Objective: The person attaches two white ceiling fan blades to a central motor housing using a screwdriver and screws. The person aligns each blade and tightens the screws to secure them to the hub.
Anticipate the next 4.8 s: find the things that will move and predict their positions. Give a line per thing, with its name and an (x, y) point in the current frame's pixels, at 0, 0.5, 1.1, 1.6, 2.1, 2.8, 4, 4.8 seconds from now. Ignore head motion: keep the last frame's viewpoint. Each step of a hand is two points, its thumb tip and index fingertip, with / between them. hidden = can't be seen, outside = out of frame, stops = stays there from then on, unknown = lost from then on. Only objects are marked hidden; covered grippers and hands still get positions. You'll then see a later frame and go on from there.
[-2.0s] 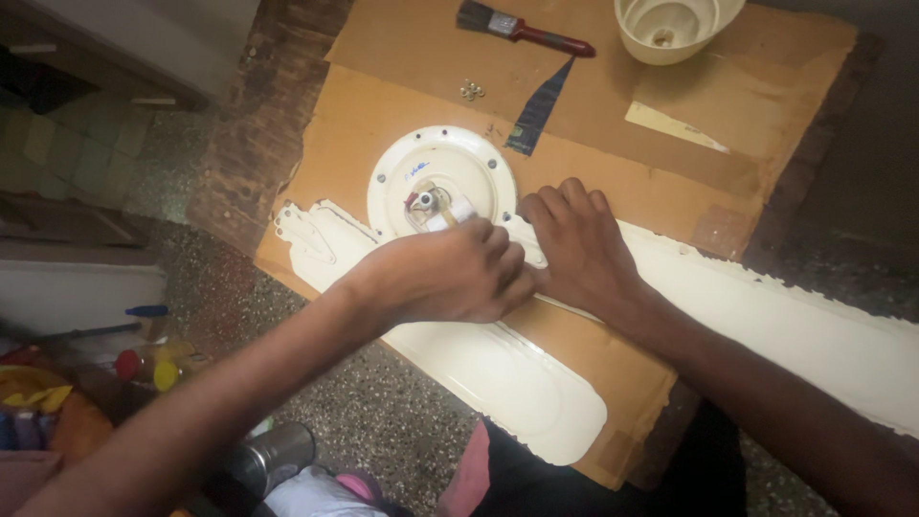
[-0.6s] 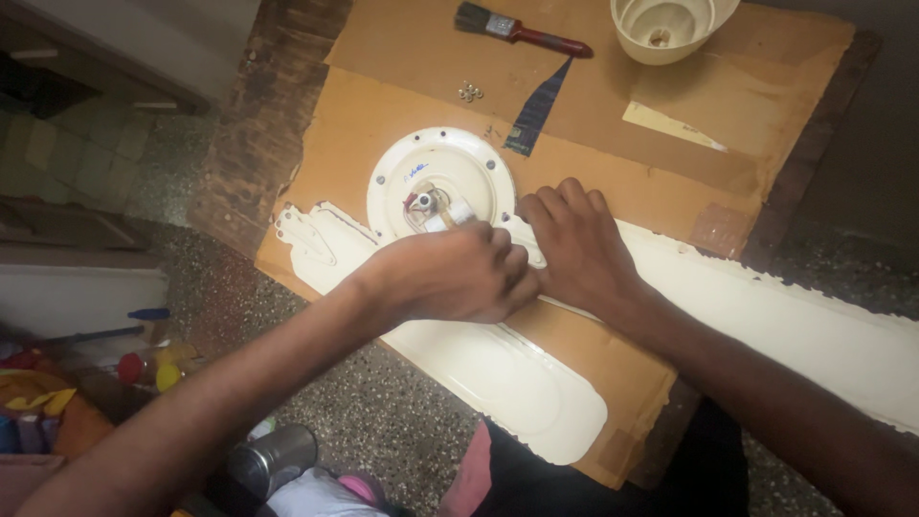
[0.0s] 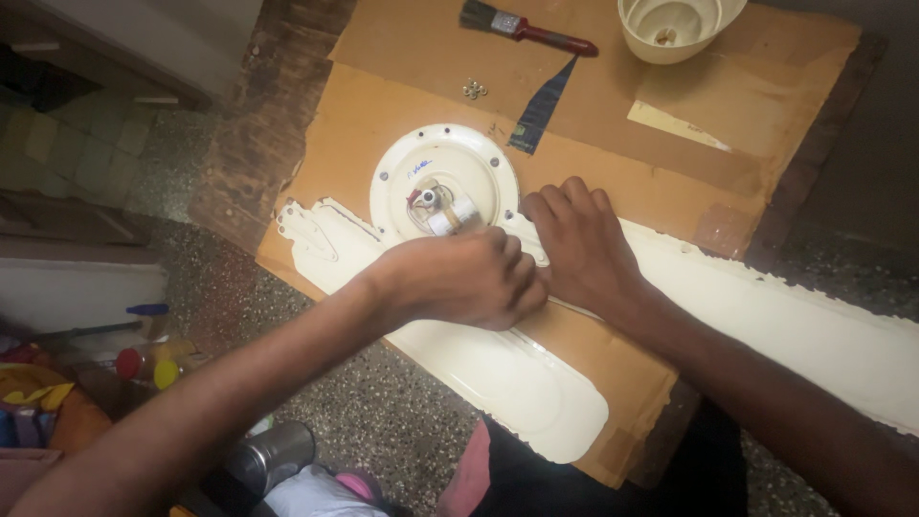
left hand: (507, 284)/(501, 271) (510, 281)/(515, 264) (511, 284)/(506, 271) (510, 251)/(510, 227) (515, 235)/(514, 202) (507, 247)/(500, 225) (507, 283)/(506, 268) (509, 276)/(505, 260)

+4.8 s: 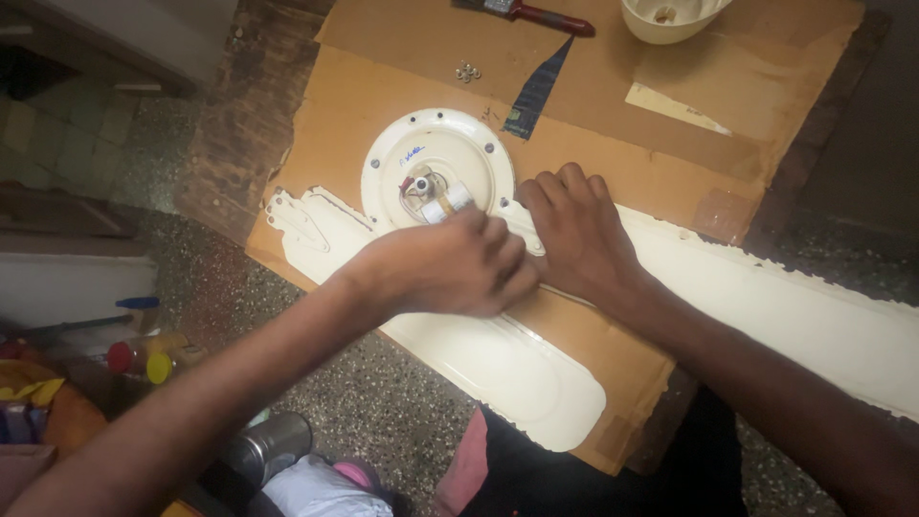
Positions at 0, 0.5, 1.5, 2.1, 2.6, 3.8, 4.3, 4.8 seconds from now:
left hand: (502, 269)/(498, 252) (506, 244)/(500, 217) (511, 286)/(503, 277) (493, 235)/(490, 214) (508, 247)/(507, 225) (499, 251)/(499, 225) (505, 240)/(494, 226) (513, 283)/(511, 268)
right hand: (524, 248)/(525, 200) (516, 252)/(526, 203) (521, 251)/(525, 202) (515, 250)/(529, 205) (518, 238)/(528, 203) (520, 247)/(528, 204) (517, 247)/(528, 203) (541, 239)/(526, 202)

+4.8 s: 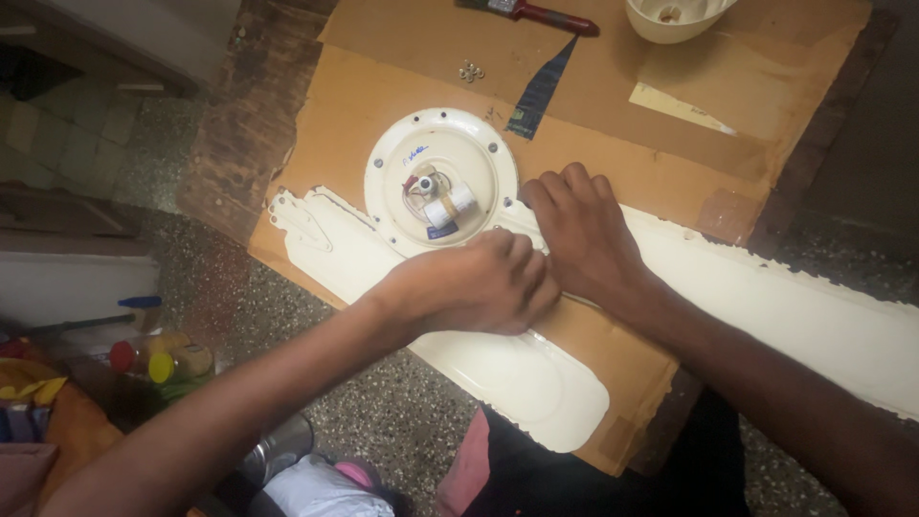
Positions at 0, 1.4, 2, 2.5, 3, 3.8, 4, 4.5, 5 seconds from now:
left hand: (516, 282)/(515, 267) (509, 275)/(507, 258) (505, 251)/(506, 230) (504, 228)/(485, 219) (509, 274)/(504, 259) (508, 275)/(503, 261) (506, 240)/(502, 225) (505, 258)/(512, 235) (512, 214)/(488, 207)
right hand: (544, 238)/(529, 201) (541, 238)/(528, 199) (523, 250)/(536, 207) (517, 251)/(535, 208) (536, 250)/(530, 206) (537, 250)/(531, 205) (520, 249)/(532, 207) stops

